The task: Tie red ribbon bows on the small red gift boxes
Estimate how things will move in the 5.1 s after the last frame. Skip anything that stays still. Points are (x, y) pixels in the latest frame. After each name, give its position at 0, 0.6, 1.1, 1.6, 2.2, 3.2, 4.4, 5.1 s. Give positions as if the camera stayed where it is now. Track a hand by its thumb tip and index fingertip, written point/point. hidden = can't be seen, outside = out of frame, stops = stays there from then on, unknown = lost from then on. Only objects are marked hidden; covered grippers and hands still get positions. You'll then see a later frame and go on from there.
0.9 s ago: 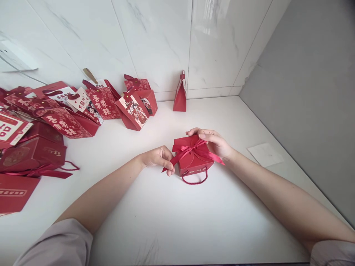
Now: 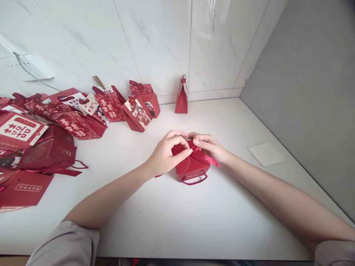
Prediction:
small red gift box with ribbon bow: (191, 160) (191, 161) (191, 161) (189, 161) (186, 161) (184, 161) stops
left hand: (191, 150)/(189, 151) (190, 154)/(189, 155) (190, 155)/(189, 156) (179, 152)/(175, 148) (176, 148)/(168, 156) (175, 152)/(166, 157) (174, 149)/(163, 157) (174, 148)/(164, 157)
right hand: (193, 141)/(198, 152) (194, 140)/(198, 150) (194, 141)/(202, 150) (201, 132)/(205, 146) (207, 166)/(213, 175) (198, 155)/(206, 170) (195, 163)/(204, 164) (197, 151)/(193, 154)

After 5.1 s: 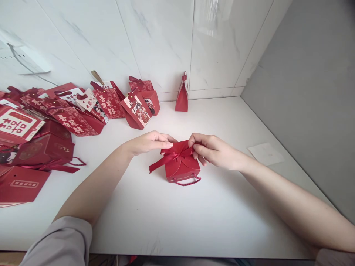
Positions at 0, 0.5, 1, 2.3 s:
left hand: (174, 146)/(163, 155) (174, 144)/(173, 153) (173, 147)/(167, 156) (174, 149)/(163, 156)
right hand: (197, 150)/(193, 153) (185, 161)/(190, 162) (188, 158)/(182, 160) (196, 157)/(180, 163)

